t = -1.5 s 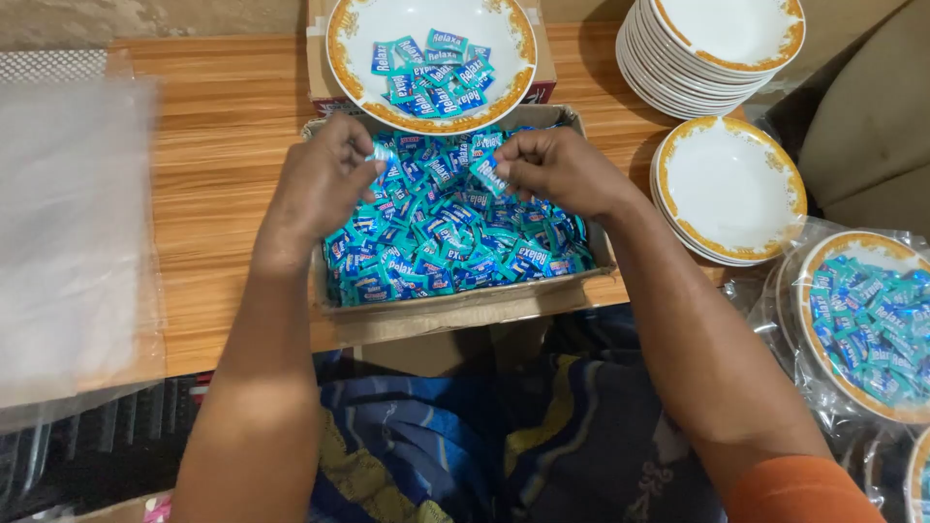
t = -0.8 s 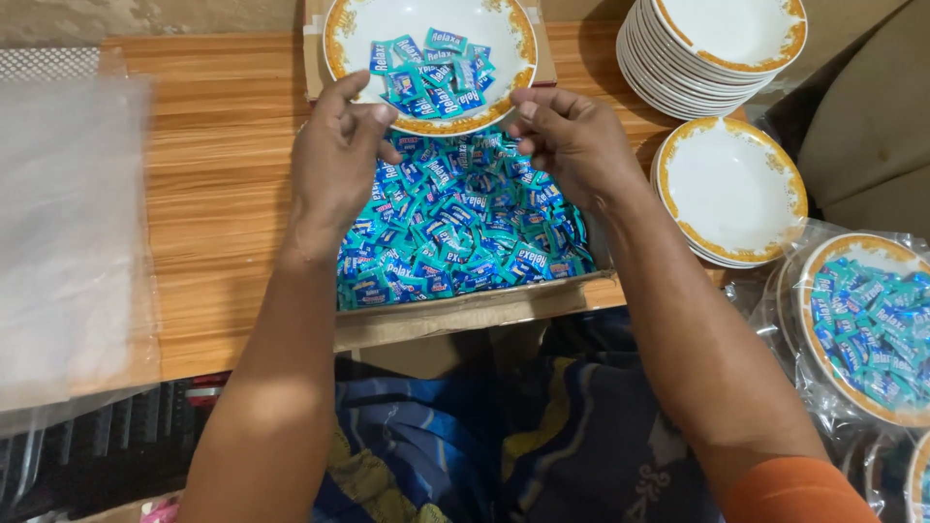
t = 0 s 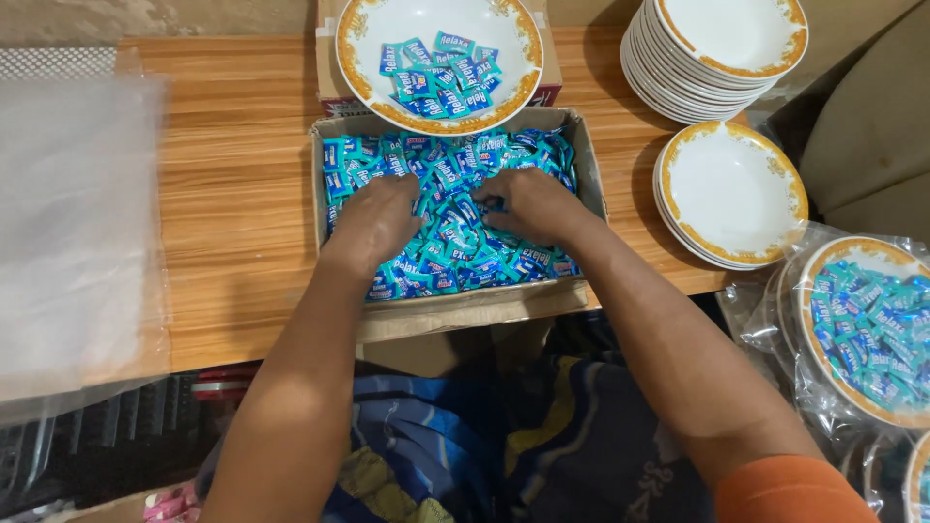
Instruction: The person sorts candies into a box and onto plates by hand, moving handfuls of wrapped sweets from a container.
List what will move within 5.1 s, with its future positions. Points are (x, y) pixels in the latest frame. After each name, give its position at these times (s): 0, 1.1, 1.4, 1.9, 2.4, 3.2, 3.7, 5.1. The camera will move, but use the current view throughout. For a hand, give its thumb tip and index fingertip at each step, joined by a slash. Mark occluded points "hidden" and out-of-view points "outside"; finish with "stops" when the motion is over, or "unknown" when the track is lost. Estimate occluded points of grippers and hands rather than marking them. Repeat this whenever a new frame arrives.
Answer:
bunch of blue-green wrapped candies: (440, 77) (440, 77) (440, 77) (439, 74) (437, 71) (428, 48) (420, 32) (438, 40)
blue-green wrapped candy: hidden (409, 148) (418, 120) hidden hidden hidden hidden hidden
blue-green wrapped candy: hidden (507, 127) (507, 99) hidden hidden hidden hidden hidden
left hand: (411, 221)/(414, 198) (406, 147)/(402, 147) (418, 124)/(417, 107) (413, 95)/(397, 101) (390, 79)/(390, 63) (391, 89)/(389, 71) (385, 98)/(386, 88) (447, 221)/(445, 216)
right hand: (486, 216)/(476, 199) (517, 127)/(519, 122) (526, 100)/(523, 96) (475, 117)/(470, 102) (434, 136)/(424, 97) (444, 112)/(432, 118) (418, 75)/(412, 60) (518, 210)/(515, 212)

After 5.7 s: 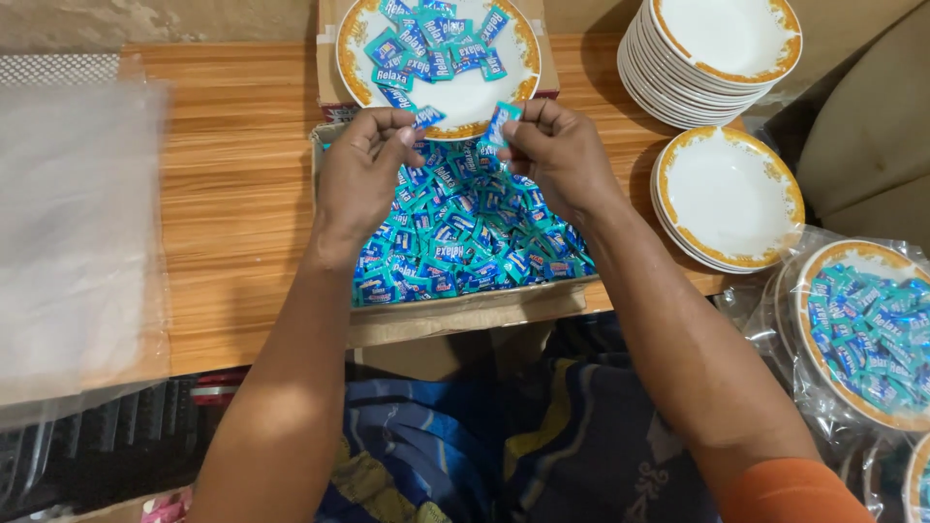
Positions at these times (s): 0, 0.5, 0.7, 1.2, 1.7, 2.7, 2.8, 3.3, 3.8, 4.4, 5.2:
blue-green wrapped candy: (426, 119) (425, 93) (425, 93) (425, 93) (425, 93) hidden hidden hidden hidden hidden hidden
blue-green wrapped candy: (503, 125) (479, 87) (479, 87) (479, 87) (479, 87) (479, 87) (479, 87) (479, 87) (479, 87) (479, 87) hidden
blue-green wrapped candy: hidden hidden hidden hidden (416, 174) (426, 113) (438, 112) stops
blue-green wrapped candy: hidden hidden hidden hidden (501, 163) (457, 95) stops
blue-green wrapped candy: hidden hidden hidden hidden hidden hidden hidden hidden (404, 216) (413, 135) hidden
blue-green wrapped candy: hidden hidden hidden hidden hidden hidden hidden hidden (474, 199) (499, 135) (481, 93)
left hand: (408, 133)/(413, 119) (392, 158)/(399, 162) (400, 223)/(405, 206) (423, 243)/(428, 227) (402, 174)/(406, 159) (376, 108)/(377, 94) (363, 105)/(369, 92) (405, 249)/(395, 216) (405, 209)/(412, 210) (400, 135)/(401, 118) (392, 202)/(405, 203)
right hand: (504, 126)/(505, 120) (534, 162)/(530, 158) (526, 194)/(515, 180) (501, 220)/(488, 210) (514, 157)/(510, 154) (531, 131)/(513, 121) (525, 140)/(509, 133) (453, 238)/(452, 207) (482, 199)/(477, 203) (503, 128)/(503, 135) (486, 205)/(473, 199)

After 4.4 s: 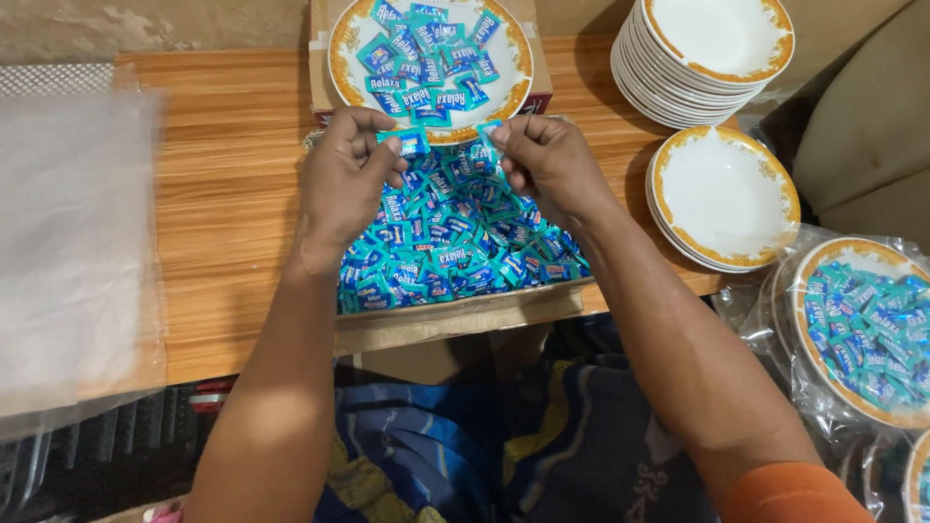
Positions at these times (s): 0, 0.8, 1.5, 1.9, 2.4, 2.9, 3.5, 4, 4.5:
blue-green wrapped candy: (490, 139) (471, 98) (471, 98) (471, 98) (471, 98) (471, 98) (471, 98) (471, 98) hidden
blue-green wrapped candy: hidden hidden (378, 202) (393, 149) (413, 125) hidden hidden hidden hidden
blue-green wrapped candy: hidden hidden (468, 199) (486, 149) hidden hidden hidden hidden hidden
blue-green wrapped candy: hidden hidden hidden hidden hidden hidden hidden (388, 176) (399, 121)
blue-green wrapped candy: hidden hidden hidden hidden hidden hidden (491, 210) (494, 146) (477, 110)
left hand: (391, 141)/(392, 124) (385, 207)/(398, 208) (383, 204)/(390, 189) (383, 157)/(384, 135) (384, 132)/(367, 82) (396, 207)/(407, 201) (412, 238)/(415, 222) (396, 190)/(395, 170) (387, 129)/(389, 125)
right hand: (494, 132)/(494, 139) (479, 209)/(466, 203) (475, 197)/(467, 194) (495, 148)/(492, 143) (515, 134)/(501, 120) (522, 187)/(511, 183) (501, 207)/(493, 209) (507, 147)/(508, 141) (518, 135)/(500, 138)

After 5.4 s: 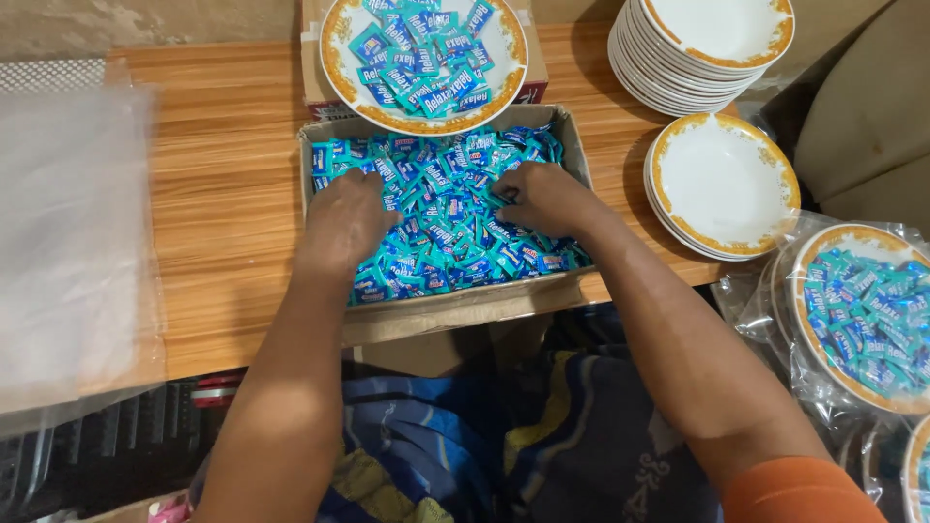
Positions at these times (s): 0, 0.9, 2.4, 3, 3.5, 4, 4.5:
blue-green wrapped candy: hidden hidden hidden (379, 176) (391, 119) hidden hidden
left hand: (389, 215)/(373, 194) (373, 158)/(367, 132) (384, 215)/(391, 208) (376, 186)/(377, 156) (385, 121)/(387, 116) (379, 124)/(394, 116) (412, 249)/(409, 211)
right hand: (500, 210)/(494, 192) (506, 169)/(500, 175) (502, 226)/(488, 207) (497, 206)/(484, 192) (503, 110)/(503, 86) (513, 164)/(509, 170) (507, 226)/(490, 204)

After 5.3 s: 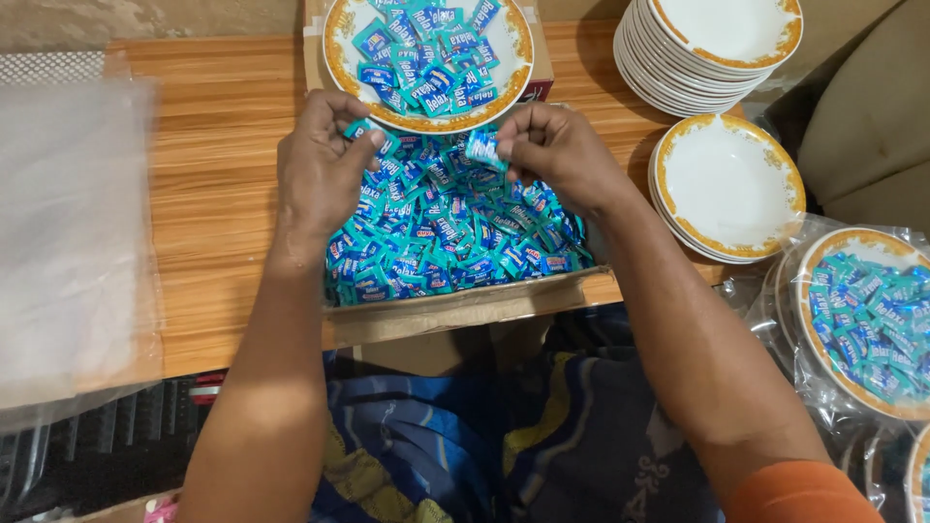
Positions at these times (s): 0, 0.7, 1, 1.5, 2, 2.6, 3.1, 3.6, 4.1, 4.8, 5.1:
bunch of blue-green wrapped candies: (426, 51) (426, 51) (426, 51) (426, 51) (426, 51) (426, 51) (423, 45) (424, 44) (423, 36) stops
blue-green wrapped candy: hidden hidden hidden hidden (431, 188) (409, 117) hidden hidden hidden hidden hidden
blue-green wrapped candy: hidden hidden hidden hidden (492, 180) (502, 116) hidden hidden hidden hidden hidden
left hand: (378, 131)/(365, 115) (361, 116)/(365, 98) (350, 123)/(361, 132) (426, 233)/(445, 208) (419, 193)/(424, 191) (389, 123)/(388, 123) (407, 97)/(396, 90) (367, 90)/(377, 42) (380, 96)/(391, 66) (360, 95)/(368, 82) (365, 104)/(368, 85)
right hand: (497, 148)/(502, 145) (515, 145)/(512, 145) (513, 168)/(511, 174) (509, 237)/(491, 215) (508, 180)/(502, 173) (493, 104)/(489, 105) (429, 135)/(430, 87) (423, 138)/(419, 84) (408, 97)/(419, 52) (387, 86)/(383, 74) (395, 78)/(392, 68)

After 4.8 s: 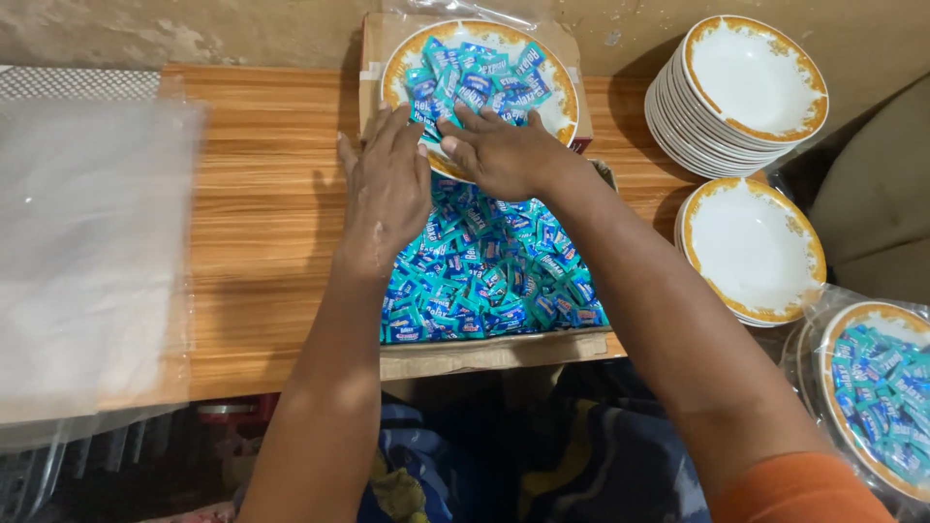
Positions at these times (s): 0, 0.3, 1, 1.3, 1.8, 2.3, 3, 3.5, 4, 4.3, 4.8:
blue-green wrapped candy: hidden hidden hidden hidden (444, 244) (455, 193) hidden hidden hidden hidden hidden
blue-green wrapped candy: hidden hidden hidden hidden (541, 243) (548, 161) hidden hidden hidden hidden hidden
blue-green wrapped candy: hidden hidden hidden hidden hidden hidden hidden hidden (441, 217) (448, 205) (453, 164)
blue-green wrapped candy: hidden hidden hidden hidden hidden hidden hidden hidden hidden (533, 243) (529, 160)
left hand: (418, 145)/(424, 130) (421, 152)/(423, 133) (439, 192)/(430, 203) (444, 254)/(452, 212) (431, 234)/(444, 232) (441, 181)/(448, 181) (430, 204)/(435, 204) (442, 257)/(449, 236) (430, 228)/(431, 213) (437, 212)/(436, 199) (446, 164)/(443, 154)
right hand: (445, 138)/(436, 122) (456, 133)/(447, 118) (553, 215)/(551, 219) (541, 262)/(523, 218) (551, 236)/(538, 235) (565, 169)/(554, 152) (553, 223)/(541, 213) (533, 255)/(523, 242) (536, 270)/(530, 261) (541, 238)/(534, 228) (559, 171)/(554, 150)

